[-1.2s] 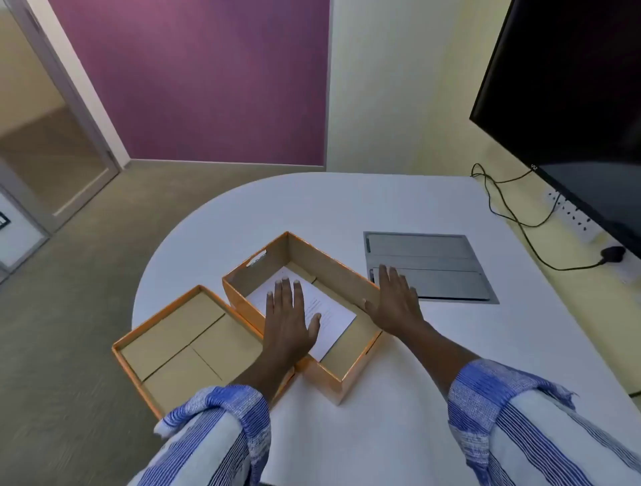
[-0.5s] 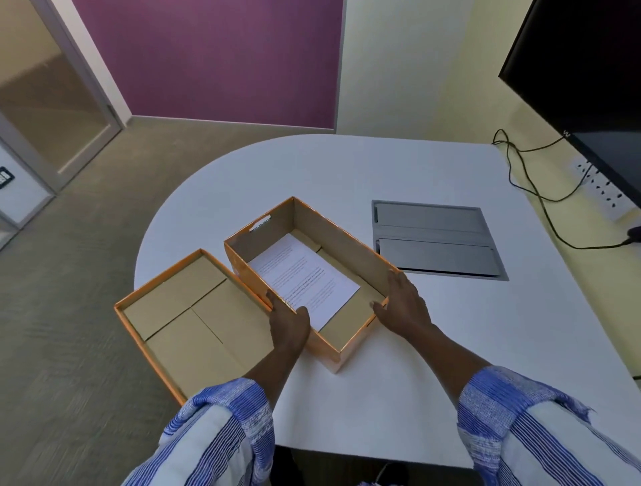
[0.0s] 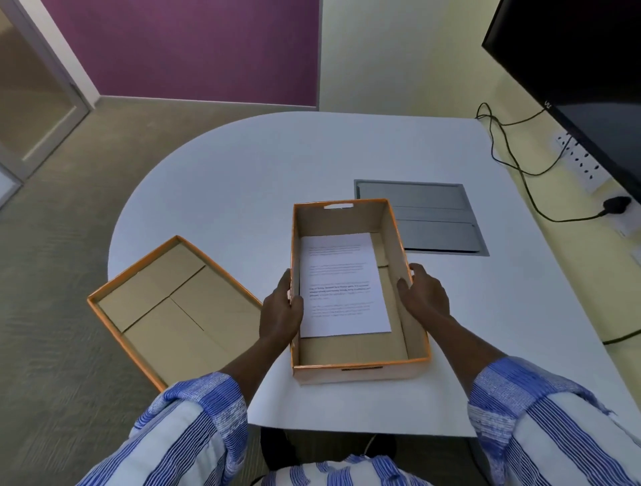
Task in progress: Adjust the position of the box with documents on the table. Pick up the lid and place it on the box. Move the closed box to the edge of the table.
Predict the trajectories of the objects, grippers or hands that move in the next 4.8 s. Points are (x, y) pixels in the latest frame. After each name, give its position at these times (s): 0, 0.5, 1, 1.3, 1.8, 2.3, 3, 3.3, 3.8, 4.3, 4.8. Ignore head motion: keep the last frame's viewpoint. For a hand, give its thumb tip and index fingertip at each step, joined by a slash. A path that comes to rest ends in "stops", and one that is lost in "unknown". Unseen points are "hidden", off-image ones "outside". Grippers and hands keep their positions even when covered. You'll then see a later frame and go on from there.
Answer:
orange box lid: (180, 316) (180, 316) (180, 316) (176, 317) (173, 266) (182, 233) (342, 246) (361, 266) (365, 290) (363, 298) (363, 296)
left hand: (295, 295)/(293, 268) (298, 296)/(285, 280) (181, 331)/(155, 323) (158, 358)/(131, 357) (115, 262)/(152, 275) (186, 267)/(205, 288) (293, 239)/(287, 243) (319, 261)/(298, 254) (323, 294)/(300, 289) (343, 327)/(300, 301) (345, 331)/(300, 302)
right hand: (401, 279)/(413, 267) (388, 285)/(411, 260) (242, 296)/(250, 268) (236, 330)/(253, 297) (155, 280)/(171, 286) (192, 219)/(196, 226) (394, 241)/(401, 246) (411, 275)/(419, 275) (408, 305)/(419, 305) (389, 333)/(422, 306) (385, 337)/(419, 308)

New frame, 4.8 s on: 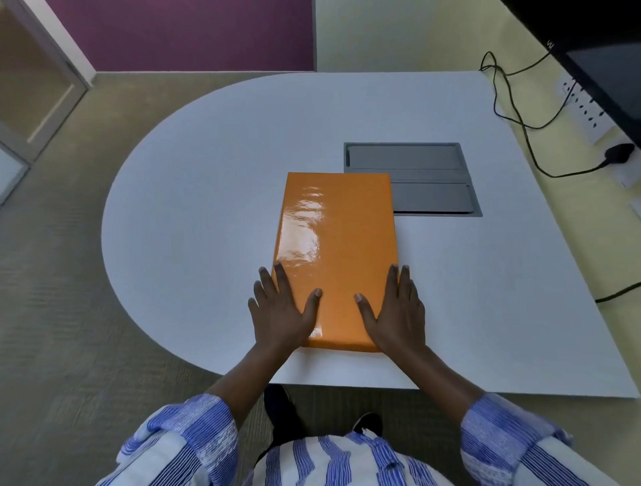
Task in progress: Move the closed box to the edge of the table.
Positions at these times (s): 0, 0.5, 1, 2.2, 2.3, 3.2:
orange cardboard box: (335, 281) (335, 281) (335, 281) (411, 261) (435, 263) (512, 279)
orange box lid: (337, 256) (336, 255) (337, 256) (418, 249) (444, 251) (547, 268)
left hand: (317, 289)/(275, 263) (324, 236)/(293, 210) (318, 238)/(292, 208) (371, 231)/(379, 239) (397, 232)/(402, 241) (483, 242)/(477, 262)
right hand: (358, 295)/(395, 266) (350, 235)/(381, 214) (353, 237)/(386, 213) (470, 228)/(464, 247) (500, 230)/(492, 249) (533, 258)/(560, 235)

